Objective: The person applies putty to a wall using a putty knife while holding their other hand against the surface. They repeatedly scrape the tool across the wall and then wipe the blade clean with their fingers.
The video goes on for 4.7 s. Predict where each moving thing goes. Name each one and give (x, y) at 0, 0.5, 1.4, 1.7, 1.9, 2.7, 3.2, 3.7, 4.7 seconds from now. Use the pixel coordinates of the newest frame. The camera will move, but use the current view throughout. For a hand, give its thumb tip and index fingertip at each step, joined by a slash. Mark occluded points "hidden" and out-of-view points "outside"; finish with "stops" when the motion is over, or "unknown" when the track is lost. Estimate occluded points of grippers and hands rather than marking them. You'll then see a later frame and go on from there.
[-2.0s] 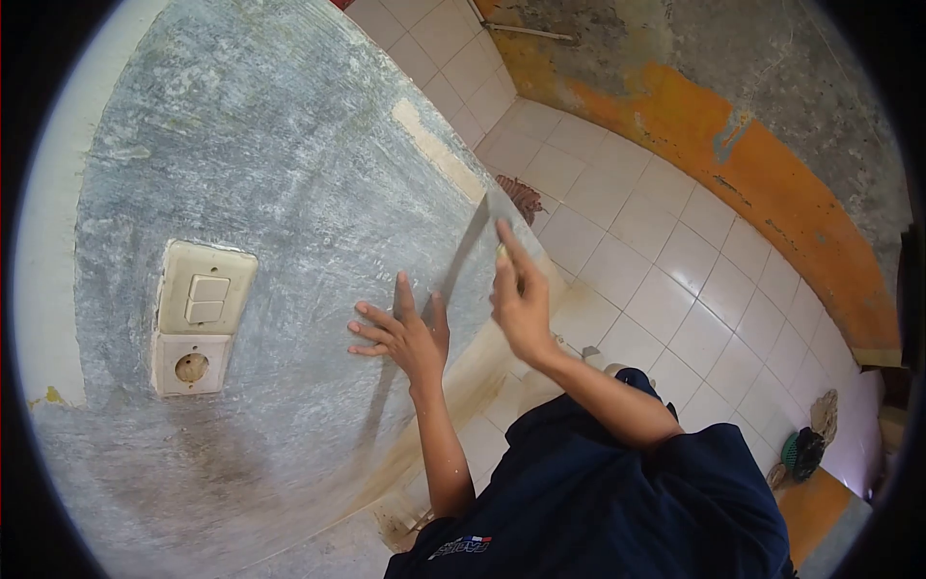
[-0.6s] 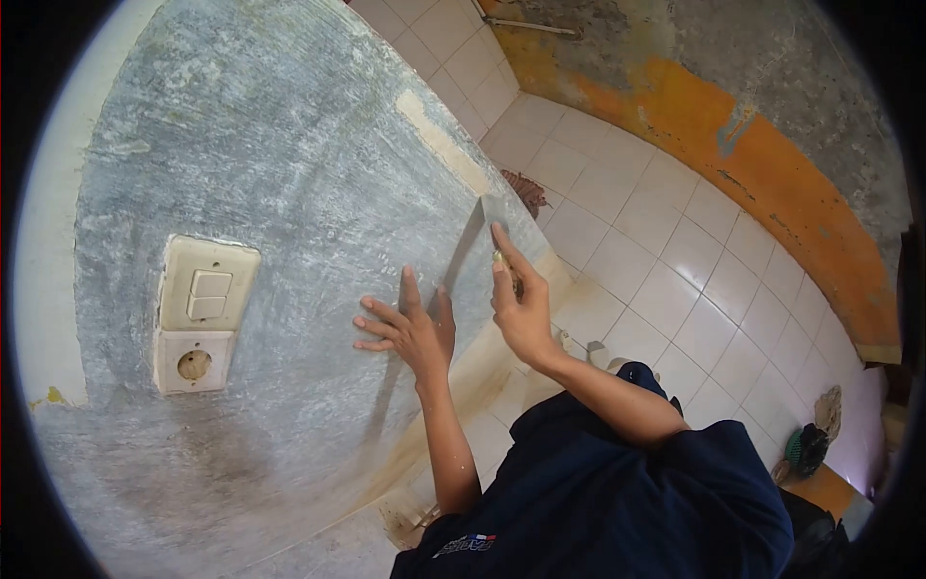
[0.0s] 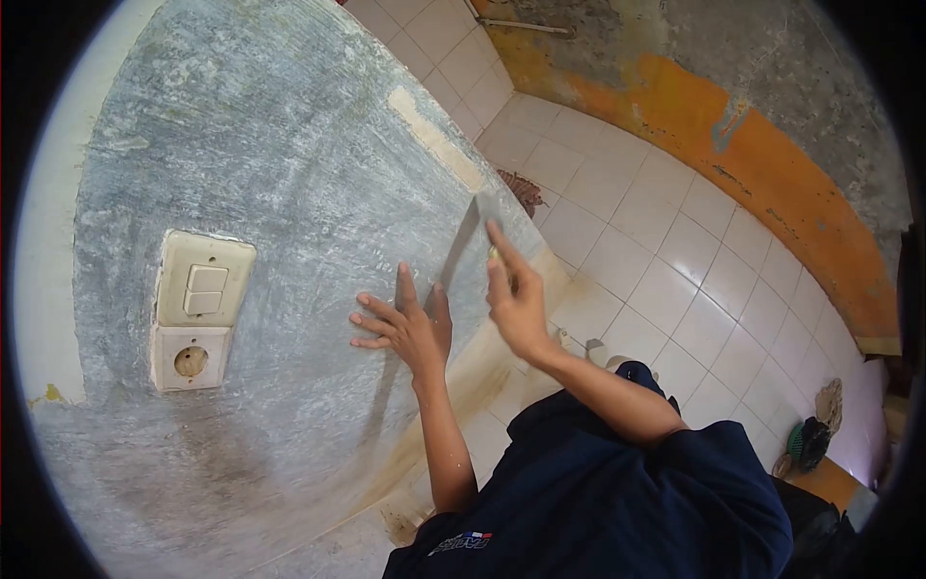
metal putty knife: (495, 240) (507, 220) (492, 236) (494, 232) (508, 212) (490, 237) (478, 251) (483, 247) (502, 220)
right hand: (493, 260)/(494, 224) (500, 251)/(499, 227) (487, 266)/(487, 234) (487, 256)/(492, 221) (496, 237)/(500, 203) (484, 263)/(483, 226) (475, 273)/(471, 236) (484, 268)/(482, 231) (496, 249)/(495, 212)

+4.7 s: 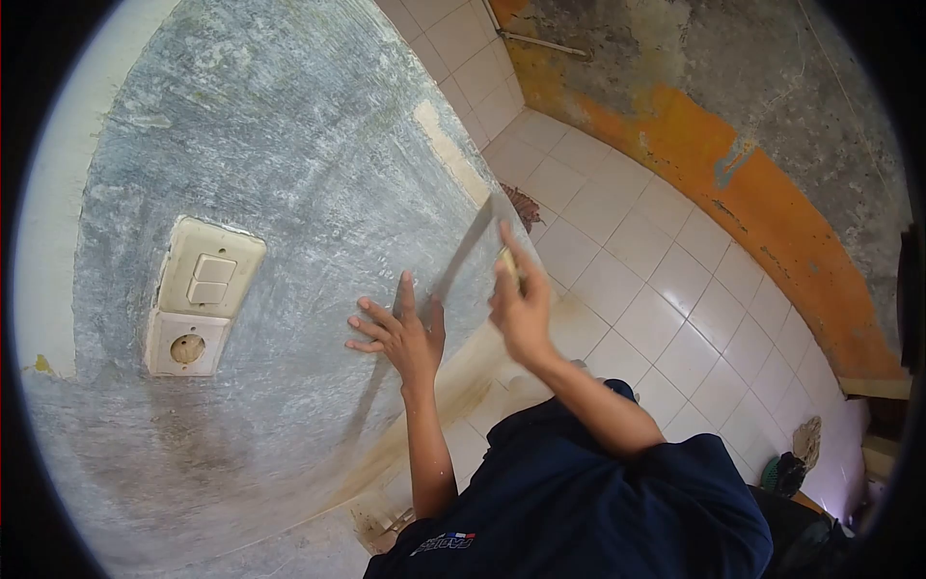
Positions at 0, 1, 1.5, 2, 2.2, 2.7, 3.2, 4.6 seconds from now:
metal putty knife: (506, 240) (498, 256) (491, 241) (511, 249) (486, 208) (502, 244) (499, 246) (507, 251)
left hand: (433, 299)/(403, 273) (433, 295)/(409, 271) (434, 299)/(416, 278) (436, 300)/(418, 277) (432, 299)/(411, 276) (426, 271)/(375, 273) (428, 271)/(364, 284) unknown
right hand: (498, 268)/(500, 232) (495, 274)/(495, 239) (490, 263)/(485, 228) (513, 263)/(503, 234) (492, 244)/(478, 209) (510, 264)/(495, 232) (507, 266)/(494, 234) (512, 270)/(506, 242)

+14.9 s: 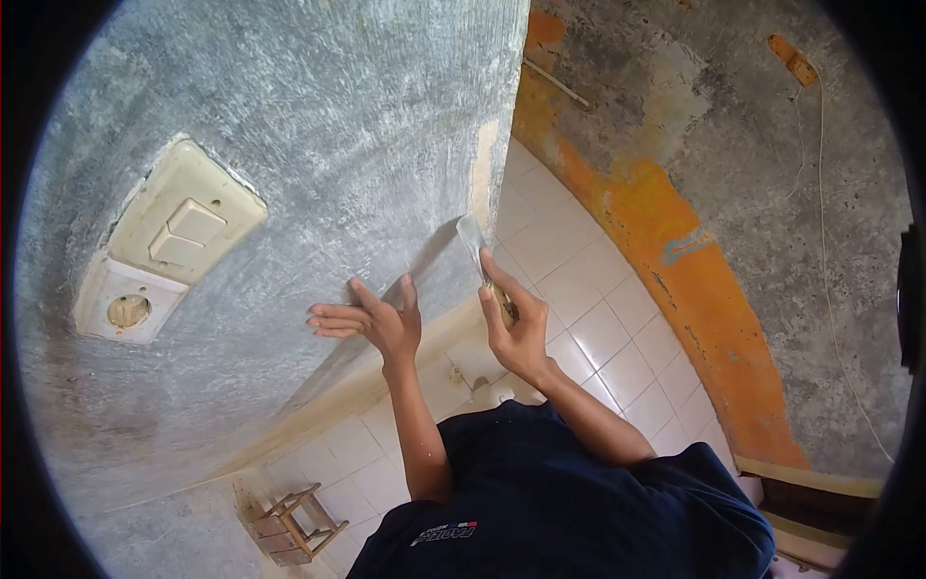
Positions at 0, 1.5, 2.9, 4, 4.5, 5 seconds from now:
metal putty knife: (482, 265) (486, 284) (544, 209) (544, 196) (539, 188) (544, 185)
right hand: (486, 293)/(488, 260) (484, 304)/(483, 272) (543, 243)/(547, 196) (541, 247)/(544, 187) (541, 241)/(540, 182) (544, 236)/(549, 175)

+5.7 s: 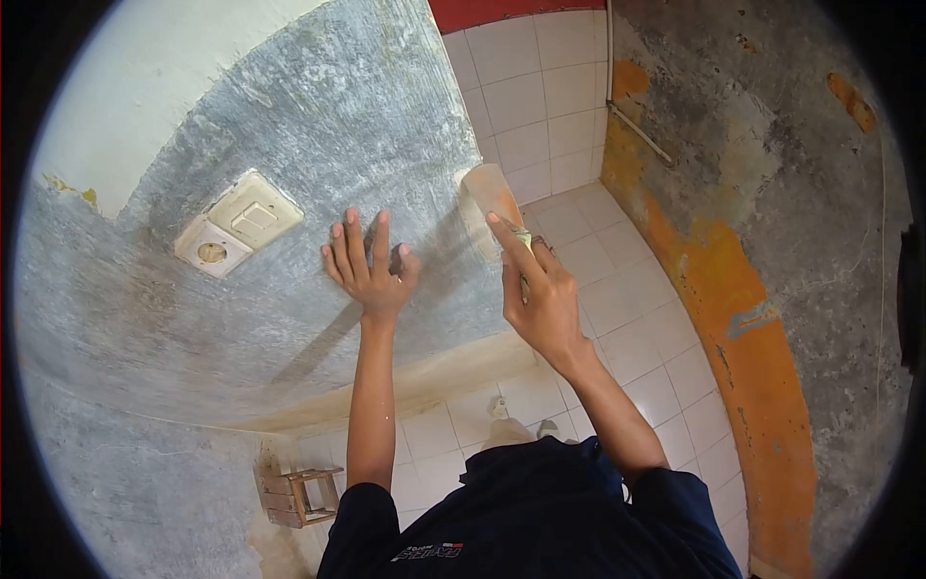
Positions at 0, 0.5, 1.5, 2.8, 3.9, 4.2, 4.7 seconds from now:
metal putty knife: (508, 221) (507, 229) (511, 225) (496, 211) (454, 232) (459, 237) (450, 246)
right hand: (511, 266)/(496, 216) (511, 271)/(495, 223) (511, 266)/(495, 213) (512, 262)/(487, 208) (447, 270)/(460, 219) (445, 272)/(465, 227) (436, 280)/(456, 237)

